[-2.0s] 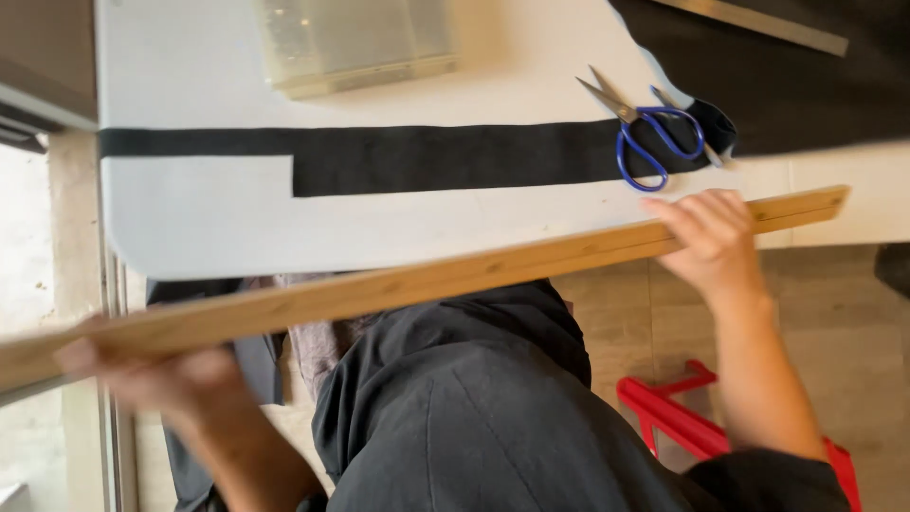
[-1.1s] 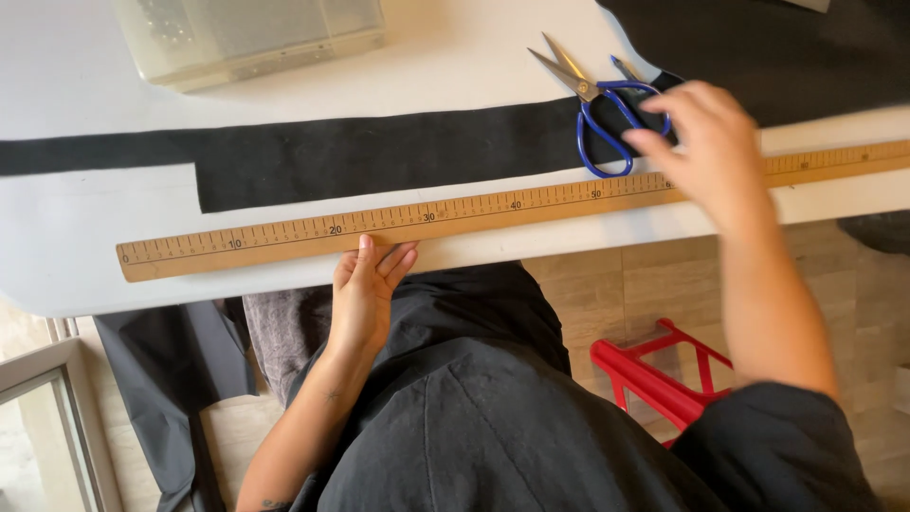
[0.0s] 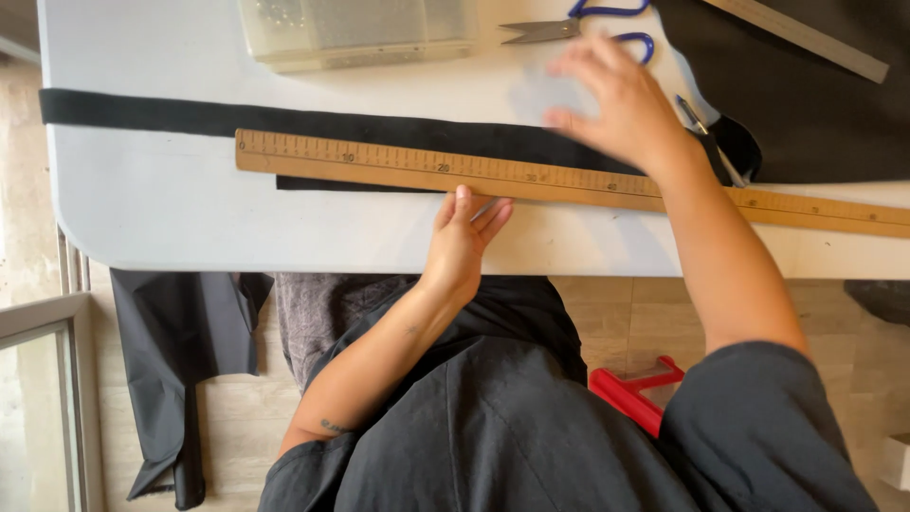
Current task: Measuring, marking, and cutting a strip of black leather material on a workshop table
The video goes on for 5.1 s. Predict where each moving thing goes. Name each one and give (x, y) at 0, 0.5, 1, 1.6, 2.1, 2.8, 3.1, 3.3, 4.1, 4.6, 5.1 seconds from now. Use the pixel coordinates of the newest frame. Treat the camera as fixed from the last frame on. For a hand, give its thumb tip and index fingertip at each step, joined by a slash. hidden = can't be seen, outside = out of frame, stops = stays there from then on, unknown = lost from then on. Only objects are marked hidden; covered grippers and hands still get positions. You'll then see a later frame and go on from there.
wooden meter ruler: (640, 192) (678, 190) (663, 201) (647, 207) (658, 212) (644, 211) (458, 240) (449, 237) (254, 198) (253, 179) (299, 189)
left hand: (460, 187)/(482, 192) (433, 216)/(444, 204) (298, 205)/(263, 137) (292, 222)/(229, 168) (449, 244)/(442, 192) (453, 220)/(453, 187) (303, 241)/(311, 222) (188, 270)/(163, 223) (70, 236)/(12, 172) (284, 206)/(246, 142) (285, 211)/(280, 180)
right hand: (552, 121)/(553, 78) (555, 194)/(563, 145) (557, 212)/(561, 164) (507, 227)/(516, 175) unknown

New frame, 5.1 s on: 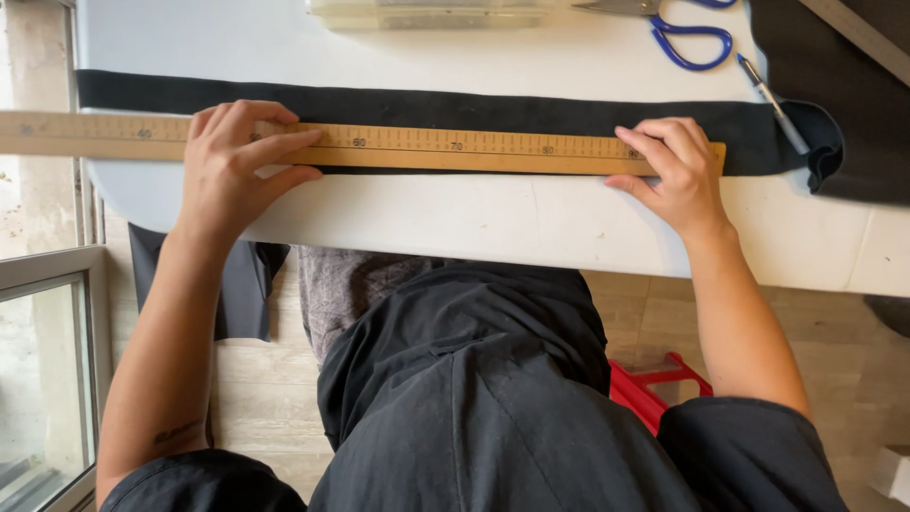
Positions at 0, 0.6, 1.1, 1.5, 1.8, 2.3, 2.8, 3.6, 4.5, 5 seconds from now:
wooden meter ruler: (334, 145) (342, 152) (316, 148) (360, 151) (358, 152) (368, 152) (362, 154) (302, 152) (365, 148) (368, 152)
left hand: (316, 168)/(315, 134) (308, 158)/(320, 149) (284, 163)/(301, 145) (296, 162)/(301, 154) (297, 161)/(300, 154) (290, 162)/(309, 151) (238, 179)/(297, 135) (282, 163)/(293, 158) (497, 204)/(494, 157) (495, 205)/(492, 162)
right hand: (604, 177)/(618, 133) (607, 175)/(619, 125) (623, 178)/(632, 127) (686, 164)/(692, 144) (687, 163)/(690, 146) (707, 181)/(713, 145) (723, 174)/(711, 148) (711, 175)/(703, 141) stops

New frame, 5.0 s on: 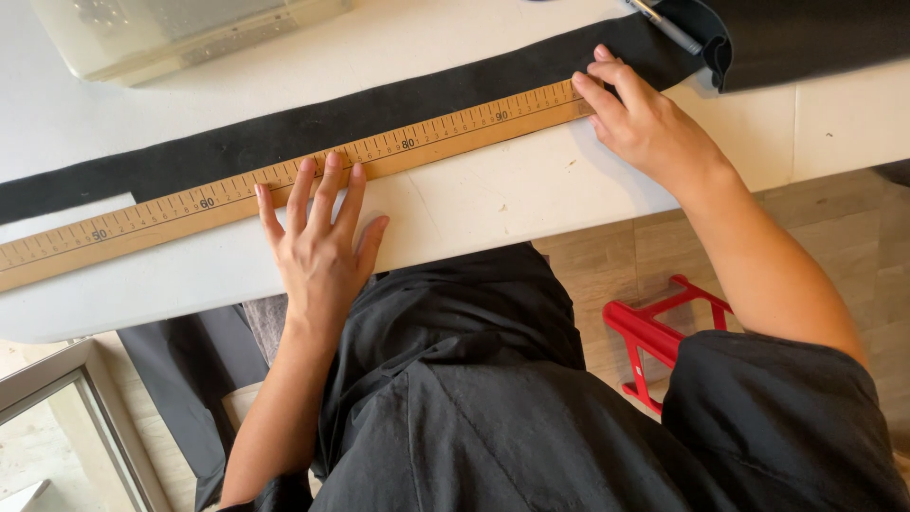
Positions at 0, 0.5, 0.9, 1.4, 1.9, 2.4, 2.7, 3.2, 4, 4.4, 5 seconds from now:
wooden meter ruler: (227, 199) (205, 189) (143, 221) (177, 235) (195, 245) stops
silver pen: (661, 21) (629, 2) outside (165, 101) (175, 144) (179, 153) (175, 159) (205, 150) (335, 112) (406, 95) (496, 71)
silver pen cap: (682, 38) (637, 40) (586, 41) (181, 60) (193, 114) (202, 129) (199, 138) (230, 129) (359, 90) (437, 71) (529, 47)
left hand: (383, 209)/(359, 169) (399, 230)/(359, 171) (414, 247)/(363, 174) (410, 278)/(358, 175) (406, 274)/(357, 178) (405, 272)/(357, 179) (405, 271)/(356, 180) (403, 268)/(356, 179) (409, 266)/(357, 167) (414, 257)/(363, 168) (419, 249)/(369, 165)
right hand: (604, 104)/(583, 77) (669, 17)/outside outside (107, 135)/(104, 135) (123, 174)/(123, 166) (122, 181)/(121, 172) (117, 178)/(117, 174) (148, 165)/(148, 163) (285, 128)/(284, 122) (363, 112)/(362, 106) (452, 93)/(452, 85)

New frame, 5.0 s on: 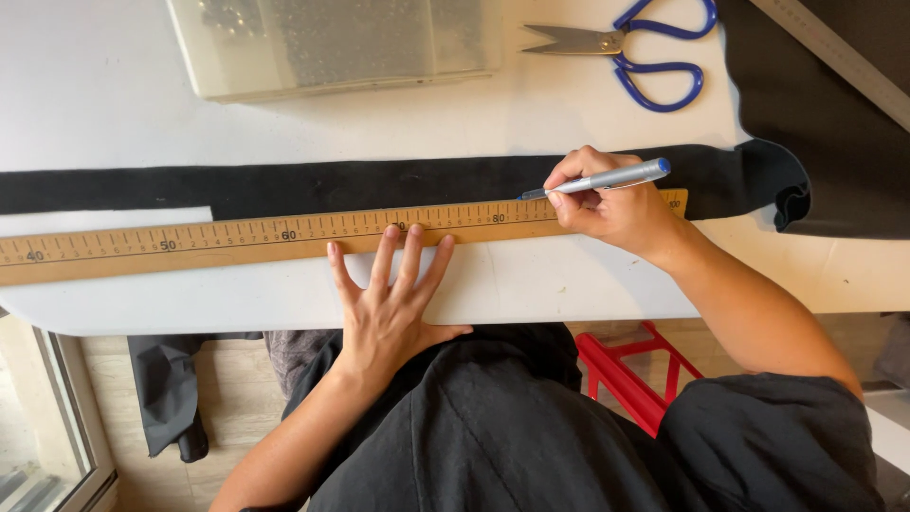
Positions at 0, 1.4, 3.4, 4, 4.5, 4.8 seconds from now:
wooden meter ruler: (235, 242) (235, 242) (538, 3) outside (843, 75) hidden
silver pen: (597, 181) (674, 178) (780, 65) (791, 121) (555, 370) (530, 401)
silver pen cap: (638, 174) (710, 165) (718, 92) (707, 194) (523, 344) (468, 388)
right hand: (553, 194)/(556, 187) (623, 190)/(628, 183) (679, 89)/(775, 36) (755, 134)/(750, 80) (547, 394)/(596, 385) (530, 414)/(564, 409)

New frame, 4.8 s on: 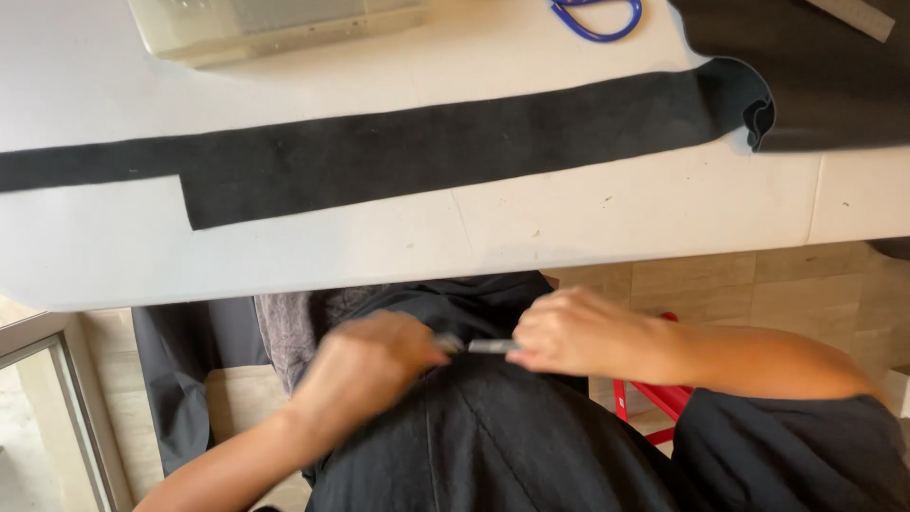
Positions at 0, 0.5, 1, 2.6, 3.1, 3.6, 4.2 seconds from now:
blue-handled scissors: (586, 13) (586, 13) (586, 13) hidden (655, 223) (623, 270) (636, 246)
silver pen: (509, 347) (595, 308) (531, 359) (508, 19) stops
silver pen cap: (446, 343) (459, 314) (469, 346) (540, 44) stops
black leather strip: (398, 152) (398, 152) (398, 152) (398, 152) (398, 152) (511, 169) (500, 184)
left hand: (436, 352)/(409, 352) (465, 333)/(477, 310) (457, 371)/(473, 375) (469, 240)/(479, 219) (544, 153)/(512, 98) (567, 140)/(543, 123) (528, 165)/(536, 145)
right hand: (508, 356)/(545, 351) (568, 318)/(575, 296) (487, 377)/(493, 365) unknown

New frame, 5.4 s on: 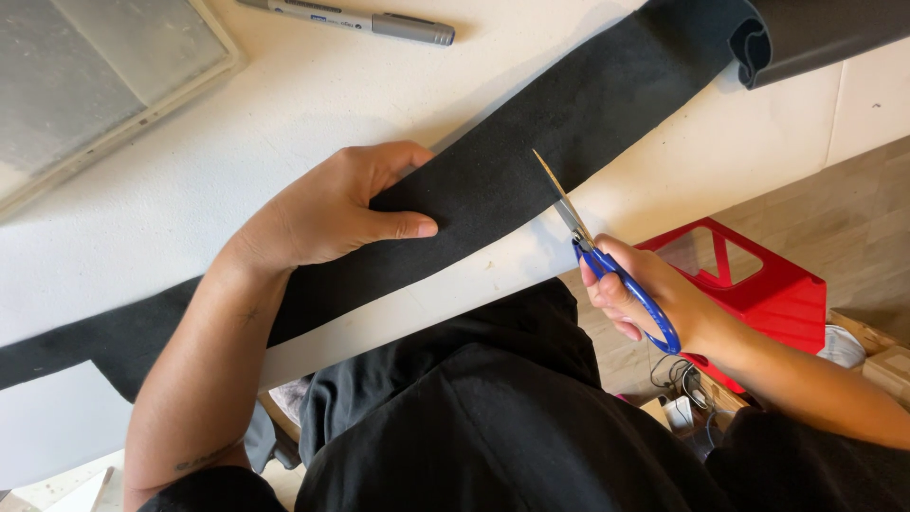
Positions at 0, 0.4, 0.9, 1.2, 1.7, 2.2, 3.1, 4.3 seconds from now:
blue-handled scissors: (590, 249) (588, 251) (591, 244) (582, 234) (585, 241) (586, 244) (739, 215) (691, 124)
black leather strip: (405, 239) (405, 242) (403, 243) (400, 245) (400, 247) (401, 247) (304, 260) (297, 256)
left hand: (436, 223)/(442, 181) (436, 222)/(442, 177) (429, 219)/(437, 172) (424, 216)/(430, 167) (423, 217)/(428, 163) (423, 214)/(427, 159) (505, 330)/(510, 274) (513, 206)/(539, 258)
right hand: (599, 275)/(590, 288) (591, 274)/(595, 297) (610, 282)/(591, 292) (603, 265)/(582, 277) (582, 260)/(595, 288) (574, 260)/(601, 294) (772, 261)/(743, 248) (761, 106)/(745, 151)

